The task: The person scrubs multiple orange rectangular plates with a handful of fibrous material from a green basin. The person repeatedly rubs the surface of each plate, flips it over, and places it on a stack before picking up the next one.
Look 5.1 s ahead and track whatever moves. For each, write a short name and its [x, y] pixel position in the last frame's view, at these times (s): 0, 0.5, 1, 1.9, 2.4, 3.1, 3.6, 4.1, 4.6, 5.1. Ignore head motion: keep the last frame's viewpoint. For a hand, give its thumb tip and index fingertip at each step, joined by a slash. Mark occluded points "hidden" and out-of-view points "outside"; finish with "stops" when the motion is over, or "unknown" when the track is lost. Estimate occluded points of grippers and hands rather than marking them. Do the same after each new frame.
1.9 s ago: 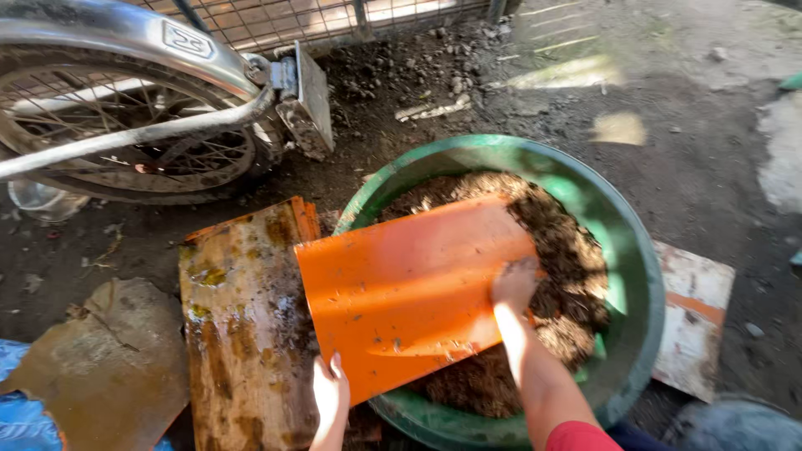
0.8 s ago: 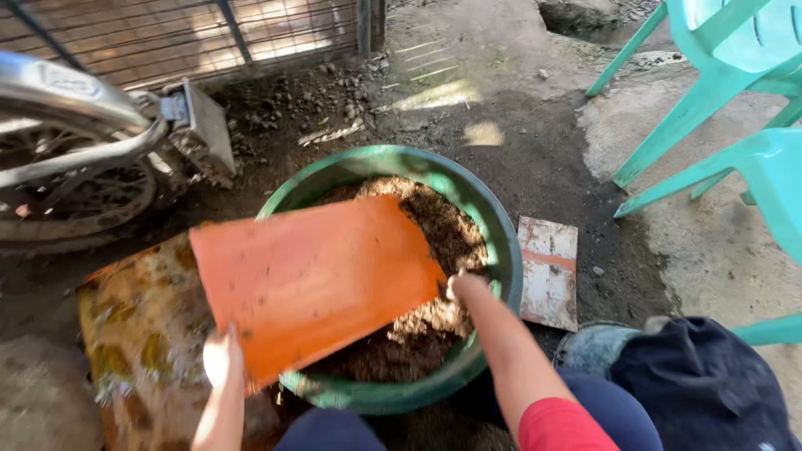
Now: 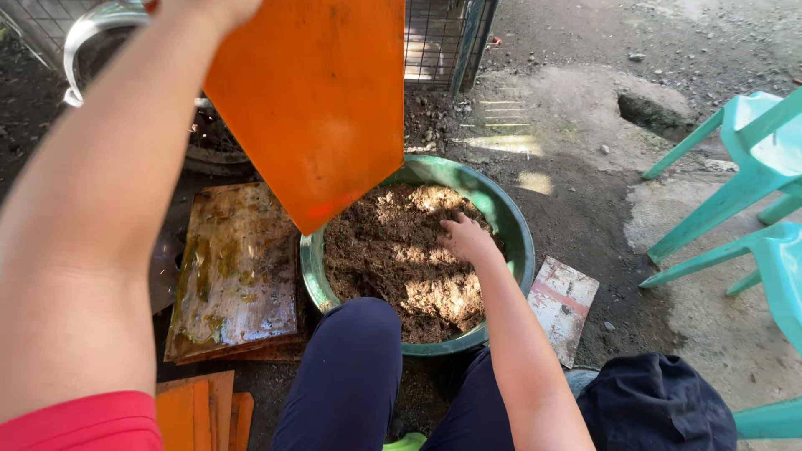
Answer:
orange rectangular plate: [338, 195] [320, 141] [175, 204] [167, 422] stops
orange rectangular plate: [238, 267] [238, 267] [238, 267] [238, 267] [238, 267] [238, 267] [215, 253] [164, 251] [172, 214] [104, 184]
right hand: [437, 240]/[442, 222] [439, 236]/[442, 219] [452, 237]/[454, 220] [439, 261]/[445, 243] [443, 263]/[445, 247] [431, 256]/[435, 242] [425, 247]/[428, 231] [423, 244]/[425, 228] [437, 248]/[440, 235] [439, 248]/[443, 233]

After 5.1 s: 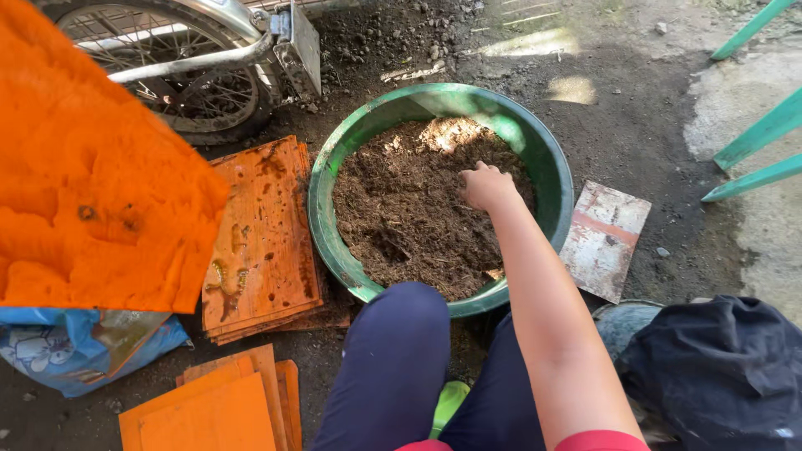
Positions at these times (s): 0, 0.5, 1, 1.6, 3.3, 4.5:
orange rectangular plate: [88, 188] [259, 106] [364, 212] [374, 220] [375, 233] [398, 240]
handful of brown fibrous material: hidden hidden hidden [507, 251] [427, 225] [512, 250]
left hand: [69, 110]/[38, 109] [148, 47]/[123, 53] [289, 212]/[285, 214] [285, 225]/[282, 225] [293, 238]/[282, 233] [311, 231]/[301, 226]
right hand: [458, 196]/[461, 176] [489, 200]/[493, 181] [502, 262]/[510, 241] [485, 279]/[494, 249] [406, 221]/[421, 203] [502, 235]/[525, 234]

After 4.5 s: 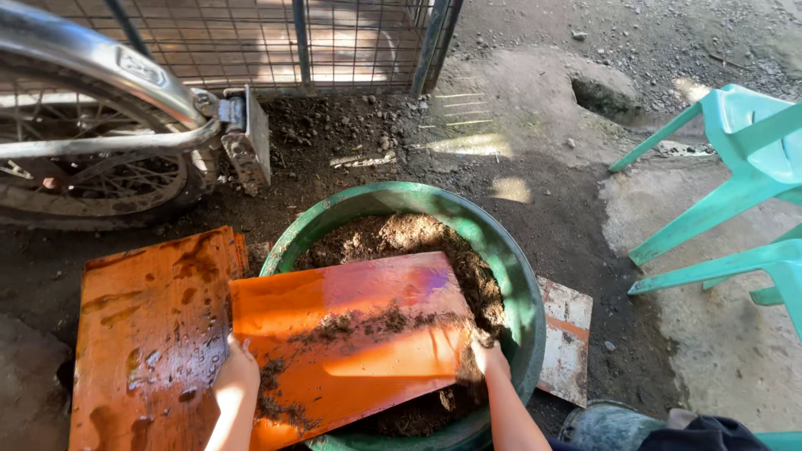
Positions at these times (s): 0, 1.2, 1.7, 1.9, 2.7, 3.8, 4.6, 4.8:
handful of brown fibrous material: [476, 351] [390, 331] [468, 327] [421, 296] [470, 278] [372, 313] [334, 312] [362, 275]
left hand: [245, 344]/[230, 336] [239, 350]/[230, 342] [235, 351]/[225, 343] [235, 354]/[229, 357] [236, 353]/[222, 345] stops
right hand: [466, 336]/[487, 333] [362, 329]/[386, 311] [450, 320]/[465, 311] [398, 297]/[419, 287] [450, 278]/[454, 266] [332, 318]/[346, 284] [309, 322]/[312, 296] [351, 280]/[345, 260]

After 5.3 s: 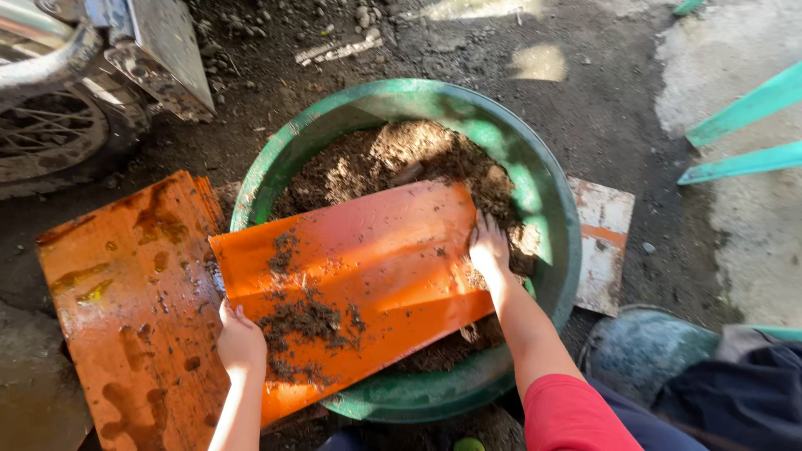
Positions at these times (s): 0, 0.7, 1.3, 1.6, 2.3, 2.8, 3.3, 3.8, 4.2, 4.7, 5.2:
orange rectangular plate: [351, 291] [346, 285] [332, 288] [330, 281] [342, 268] [335, 276] [346, 270] [348, 277] [355, 264] [362, 253] [364, 256]
handful of brown fibrous material: [489, 232] [339, 269] [498, 249] [507, 245] [425, 262] [489, 244] [332, 316] [461, 215] [501, 267] [429, 317] [314, 339]
left hand: [238, 310]/[226, 302] [235, 310]/[222, 299] [214, 324]/[200, 310] [207, 334]/[195, 318] [238, 319]/[233, 312] [225, 329]/[215, 319] [233, 320]/[221, 310] [241, 317]/[229, 308] [235, 301]/[229, 294] [236, 339]/[248, 326] [239, 341]/[257, 317]
right hand: [475, 227]/[481, 207] [331, 275]/[319, 254] [490, 255]/[496, 232] [506, 293]/[499, 255] [409, 287]/[422, 251] [477, 244]/[483, 227] [320, 338]/[326, 307] [435, 221]/[452, 199] [477, 293]/[494, 269] [422, 345]/[413, 309] [324, 365]/[301, 336]

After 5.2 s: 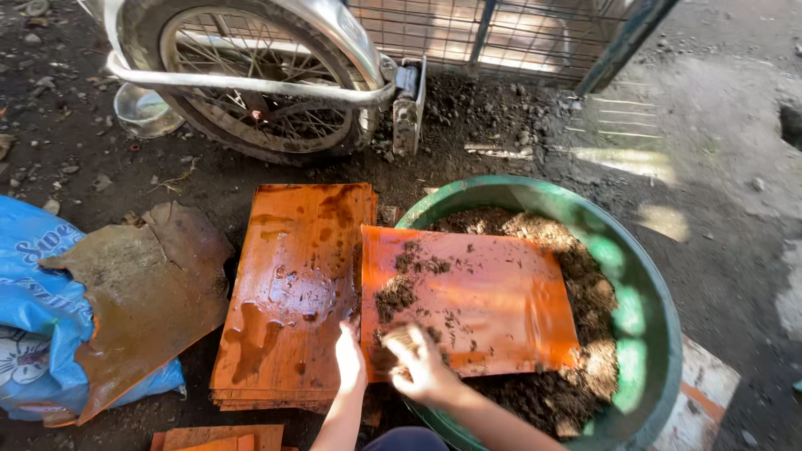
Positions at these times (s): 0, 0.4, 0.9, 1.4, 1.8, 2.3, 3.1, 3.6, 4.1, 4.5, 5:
orange rectangular plate: [464, 303] [466, 300] [464, 304] [466, 301] [467, 303] [465, 311] [466, 305] [459, 300] [452, 302] [452, 299] [442, 303]
handful of brown fibrous material: [401, 347] [387, 275] [465, 239] [409, 328] [376, 219] [427, 231] [369, 271] [362, 343] [490, 346] [399, 351] [532, 314]
left hand: [341, 320]/[356, 311] [336, 328]/[345, 327] [346, 336]/[349, 328] [355, 337]/[363, 344] [351, 340]/[358, 345] [348, 343]/[353, 345] [337, 340]/[345, 330] [312, 337]/[334, 319] [318, 335]/[325, 319] [324, 334]/[334, 316] [328, 328]/[325, 320]
right hand: [399, 373]/[392, 338] [357, 314]/[351, 287] [449, 238]/[454, 232] [402, 337]/[405, 301] [360, 226]/[364, 203] [412, 241]/[414, 228] [365, 274]/[366, 253] [350, 355]/[347, 331] [510, 337]/[495, 328] [391, 362]/[400, 329] [507, 308]/[519, 296]

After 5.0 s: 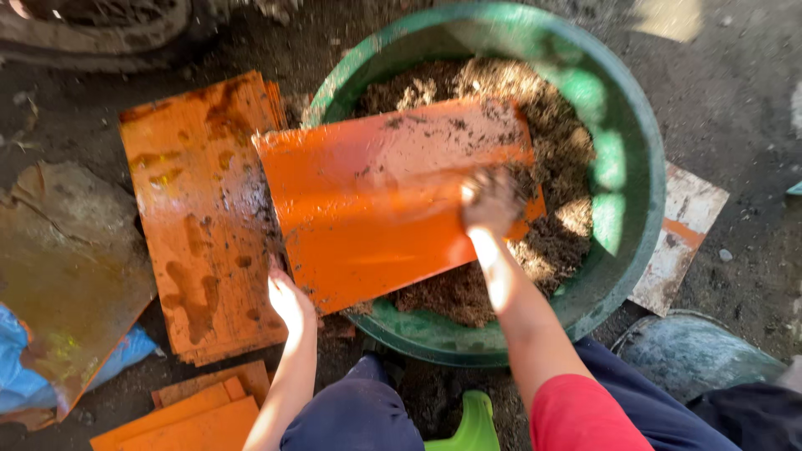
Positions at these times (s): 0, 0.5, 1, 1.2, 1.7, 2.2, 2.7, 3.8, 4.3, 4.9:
orange rectangular plate: [395, 200] [412, 192] [419, 194] [409, 191] [397, 195] [382, 186] [362, 78] [307, 136] [294, 114] [454, 67]
handful of brown fibrous material: [497, 188] [389, 264] [320, 177] [313, 263] [505, 229] [429, 269] [457, 259] [417, 71] [496, 195] [508, 239]
left hand: [270, 269]/[270, 255] [267, 262]/[284, 239] [254, 276]/[278, 247] [248, 282]/[272, 247] [274, 201]/[267, 194] [245, 124]/[249, 136] outside outside/[250, 6] outside/[163, 2] outside
right hand: [468, 189]/[482, 169] [370, 281]/[378, 243] [304, 199]/[310, 172] [313, 282]/[302, 253] [490, 237]/[499, 211] [409, 299]/[406, 271] [432, 295]/[429, 264] [406, 78]/[422, 44] [481, 184]/[492, 178] [467, 262]/[489, 222]

